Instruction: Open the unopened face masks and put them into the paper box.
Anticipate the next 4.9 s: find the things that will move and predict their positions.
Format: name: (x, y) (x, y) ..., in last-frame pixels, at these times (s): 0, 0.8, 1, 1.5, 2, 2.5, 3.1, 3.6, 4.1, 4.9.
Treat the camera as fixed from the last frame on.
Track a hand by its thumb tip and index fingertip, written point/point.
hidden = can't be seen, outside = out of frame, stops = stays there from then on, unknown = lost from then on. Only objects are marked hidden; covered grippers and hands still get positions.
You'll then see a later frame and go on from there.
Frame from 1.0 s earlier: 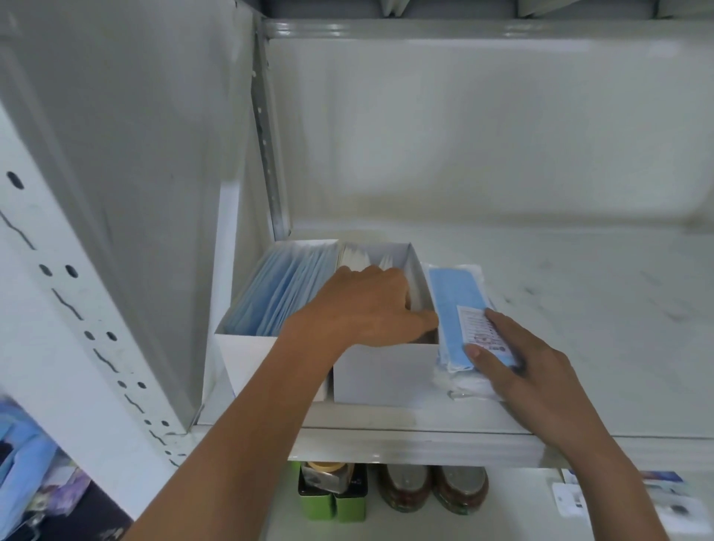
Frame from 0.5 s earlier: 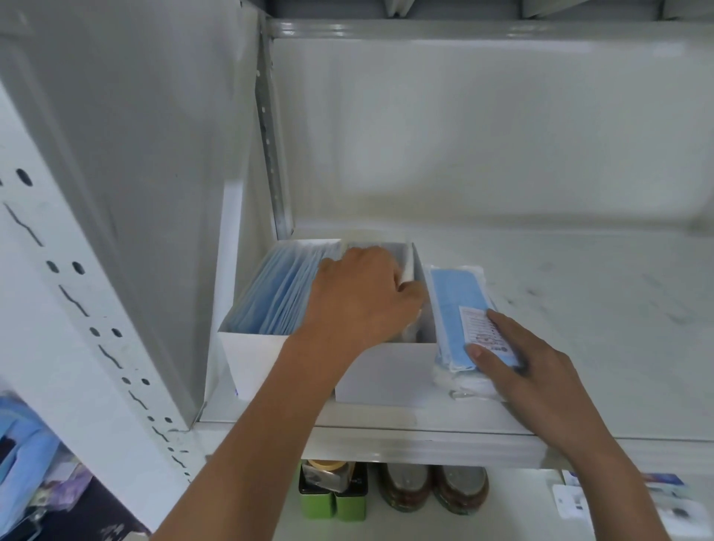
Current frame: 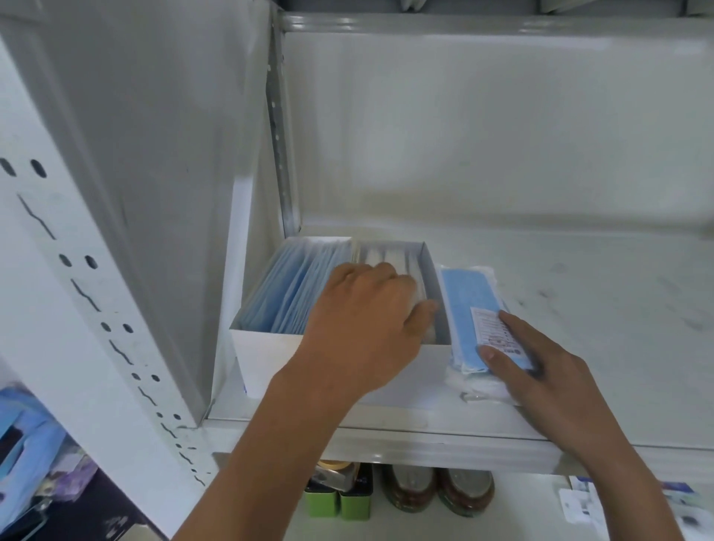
stack of white face masks: (393, 279) (387, 293) stops
stack of blue face masks: (293, 286) (293, 286) (293, 286) (293, 286) (306, 283) (316, 284) (292, 279) (298, 292) (297, 289) (296, 282)
left hand: (426, 293)/(405, 307) (439, 315)/(433, 300) (367, 273)/(369, 276) (284, 305)/(296, 290) (323, 298)/(294, 296) (313, 298)/(316, 288) (320, 296)/(310, 322) (300, 286)/(309, 294) (319, 292)/(296, 257) (347, 323)/(356, 282)
right hand: (492, 349)/(503, 311) (490, 350)/(503, 314) (491, 349)/(501, 315) (490, 301)/(479, 269) (447, 319)/(418, 297) (448, 319)/(419, 298) (444, 319)/(417, 299) (445, 320)/(418, 298) (385, 373)/(439, 270) (486, 335)/(490, 319)

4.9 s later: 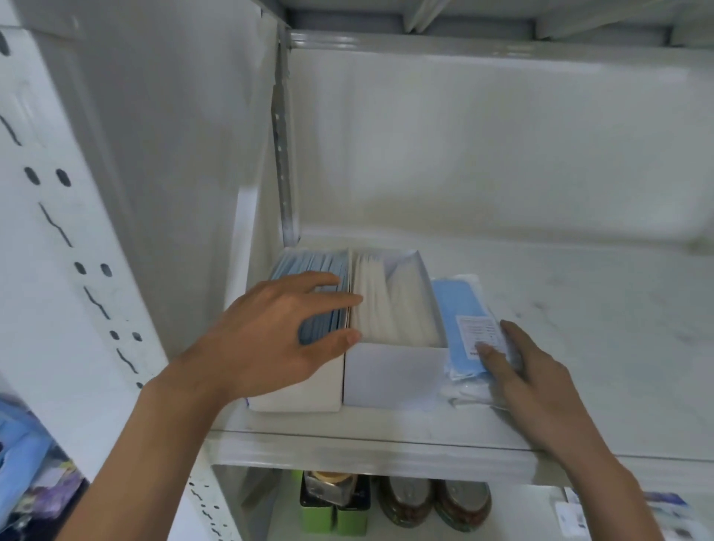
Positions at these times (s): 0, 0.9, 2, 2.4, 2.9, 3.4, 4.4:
stack of white face masks: (390, 301) (380, 285) (386, 286) (391, 300) stops
left hand: (355, 333)/(361, 293) (454, 337)/(445, 323) (428, 347)/(407, 320) (344, 303)/(324, 292) (308, 304)/(303, 295) (345, 337)/(320, 289) (352, 366)/(327, 301)
right hand: (487, 346)/(491, 330) (517, 340)/(513, 316) (488, 364)/(511, 314) (480, 367)/(492, 333) (464, 364)/(483, 329) (467, 367)/(482, 325) (495, 347)/(492, 329)

